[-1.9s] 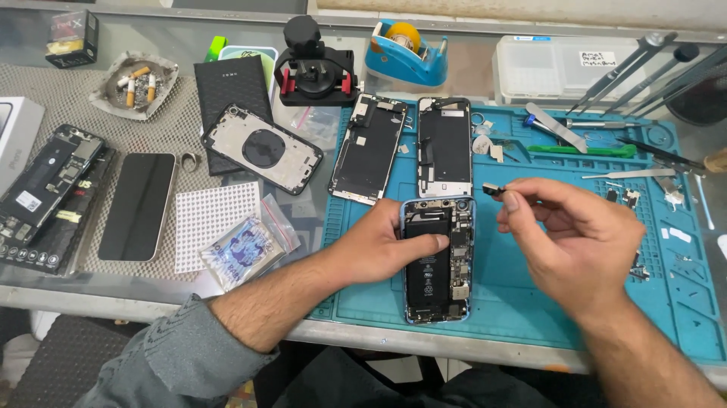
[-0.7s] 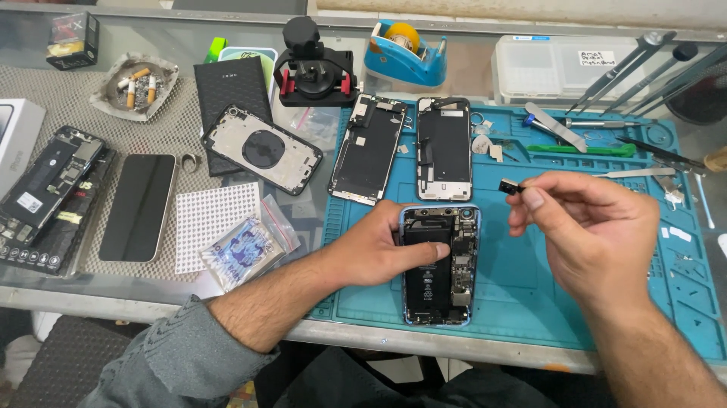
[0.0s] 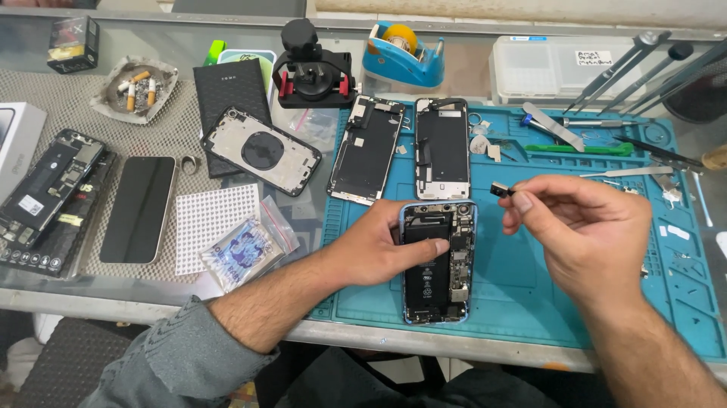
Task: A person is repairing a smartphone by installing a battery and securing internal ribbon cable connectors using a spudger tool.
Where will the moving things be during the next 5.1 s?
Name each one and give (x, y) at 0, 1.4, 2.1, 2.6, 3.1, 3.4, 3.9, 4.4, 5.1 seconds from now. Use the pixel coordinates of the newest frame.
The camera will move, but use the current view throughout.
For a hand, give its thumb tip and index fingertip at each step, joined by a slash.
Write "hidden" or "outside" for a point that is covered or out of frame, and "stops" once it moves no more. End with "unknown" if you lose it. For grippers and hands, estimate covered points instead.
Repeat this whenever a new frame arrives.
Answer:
small phone camera module: (501, 190) (459, 205) (458, 206) (457, 205) (457, 205) (458, 206) (461, 209) hidden hidden
left hand: (445, 246)/(448, 239) (444, 240)/(441, 240) (445, 241)/(438, 240) (444, 240)/(442, 236) (443, 238)/(447, 230) (442, 239)/(442, 232) (445, 234)/(451, 232) (455, 235)/(460, 231) (456, 237)/(458, 233)
right hand: (511, 197)/(516, 190) (463, 213)/(468, 219) (459, 218)/(466, 219) (457, 221)/(461, 219) (454, 224)/(456, 211) (464, 218)/(468, 209) (472, 213)/(463, 193) (468, 219)/(465, 199) (466, 219)/(464, 204)

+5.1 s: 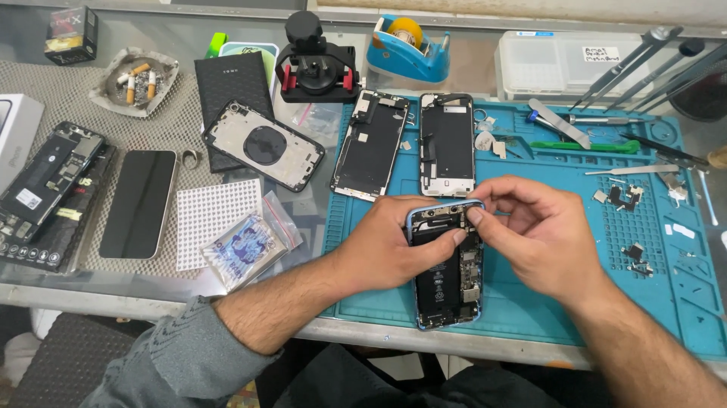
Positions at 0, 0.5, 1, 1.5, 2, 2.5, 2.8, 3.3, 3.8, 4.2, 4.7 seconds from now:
opened blue smartphone: (445, 265) (444, 265) (443, 264) (442, 264) (444, 264) (442, 262) (442, 261) (444, 250) stops
left hand: (462, 234)/(465, 230) (460, 234)/(456, 237) (458, 230)/(466, 223) (457, 232)/(460, 230) (446, 236)/(435, 243) (439, 235)/(440, 243) (442, 232)/(444, 239) (436, 223)/(434, 232) (439, 225)/(438, 230) (441, 222)/(437, 231) (442, 224)/(428, 233)
right hand: (472, 216)/(470, 201) (482, 215)/(470, 199) (472, 222)/(465, 194) (469, 220)/(463, 198) (467, 219)/(462, 197) (469, 221)/(457, 192) (464, 223)/(457, 193) (474, 213)/(479, 199) (468, 210)/(462, 208) stops

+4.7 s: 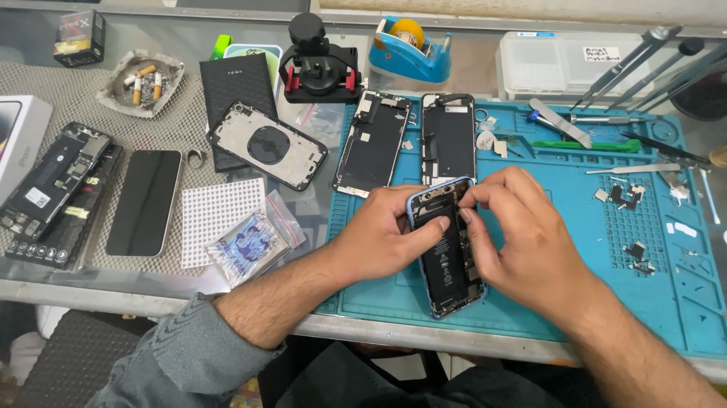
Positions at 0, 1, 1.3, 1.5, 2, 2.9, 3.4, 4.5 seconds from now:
left hand: (444, 221)/(430, 230) (439, 215)/(434, 224) (439, 215)/(432, 225) (442, 217)/(441, 221) (449, 219)/(455, 208) (454, 216)/(459, 212) (455, 222)/(457, 223) (452, 224)/(452, 229)
right hand: (468, 211)/(465, 202) (462, 215)/(461, 200) (462, 216)/(460, 204) (467, 214)/(460, 205) (460, 214)/(460, 200) (464, 212)/(456, 190) (467, 206)/(460, 190) (476, 204)/(464, 184)

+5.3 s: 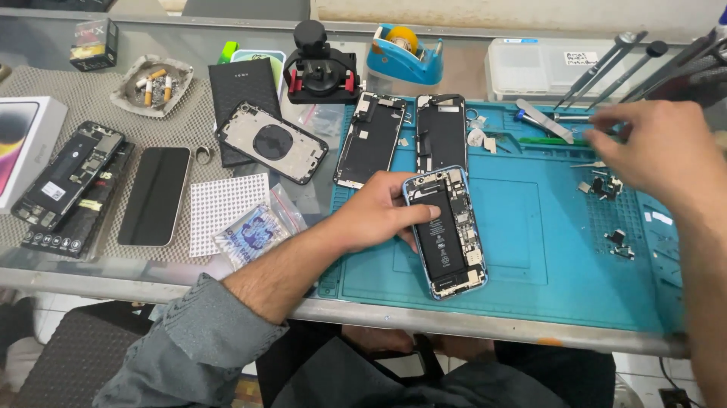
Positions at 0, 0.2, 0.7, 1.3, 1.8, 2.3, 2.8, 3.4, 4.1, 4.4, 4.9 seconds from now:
opened blue smartphone: (445, 232) (452, 232) (467, 242) (456, 244) (477, 239) (483, 243) stops
green plastic spudger: (559, 142) (559, 142) (591, 140) (487, 238) (498, 221) (512, 181) (512, 173) (504, 199) (493, 192) (491, 191) (490, 182)
left hand: (438, 213)/(445, 205) (442, 214)/(447, 201) (453, 231)/(456, 208) (426, 267)/(431, 229) (453, 267)/(419, 236) (453, 259)/(426, 214) (449, 269)/(450, 212) (453, 265)/(447, 221) (456, 264)/(439, 223) (459, 262)/(435, 224) (457, 261)/(446, 222)
right hand: (586, 132)/(597, 128) (579, 139)/(579, 129) (607, 138)/(614, 147) (451, 303)/(474, 231) (490, 288)/(490, 218) (509, 191)/(493, 165) (520, 192)/(509, 175) (495, 223)/(482, 207) (493, 215)/(473, 205) (494, 212)/(472, 204) (486, 204)/(469, 203)

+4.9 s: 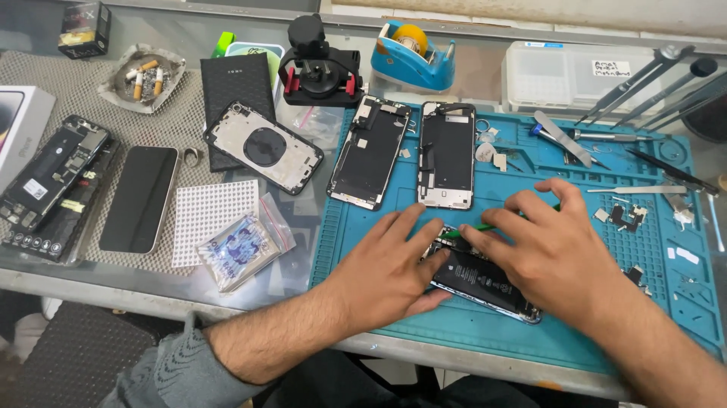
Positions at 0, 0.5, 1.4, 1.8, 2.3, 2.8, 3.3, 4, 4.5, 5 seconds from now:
opened blue smartphone: (482, 273) (483, 273) (479, 273) (469, 271) (468, 270) (467, 269) (472, 272) (471, 271) (477, 272) (478, 271)
green plastic spudger: (491, 227) (490, 221) (470, 268) (463, 278) (468, 277) (463, 273) (465, 274) (466, 281) (478, 274) (474, 271)
right hand: (488, 236)/(469, 233) (495, 234)/(468, 227) (472, 269)/(446, 240) (468, 279)/(449, 241) (468, 277)/(447, 241) (462, 278)/(440, 240) (466, 277)/(445, 242) (454, 288)/(449, 242) (465, 281)/(451, 246) (470, 279)/(453, 247)

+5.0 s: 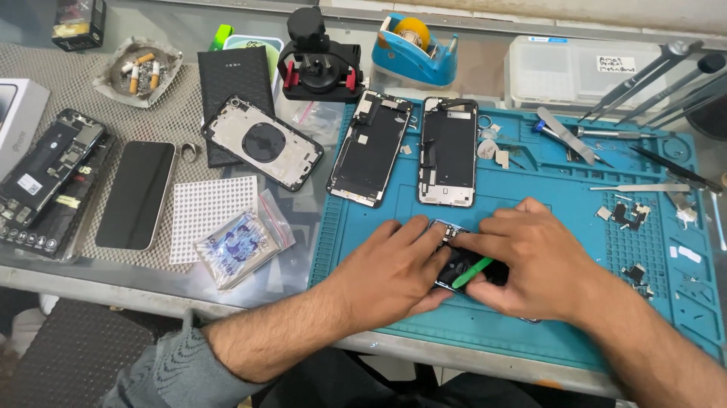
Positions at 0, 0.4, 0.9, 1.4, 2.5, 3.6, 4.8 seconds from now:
green plastic spudger: (475, 270) (501, 230) (504, 223) (505, 226) (474, 265) (484, 232) (474, 230)
right hand: (471, 278)/(453, 246) (479, 236)/(487, 213) (478, 236)/(481, 227) (481, 239)/(480, 231) (478, 271)/(456, 244) (473, 240)/(480, 214) (474, 237)/(474, 227)

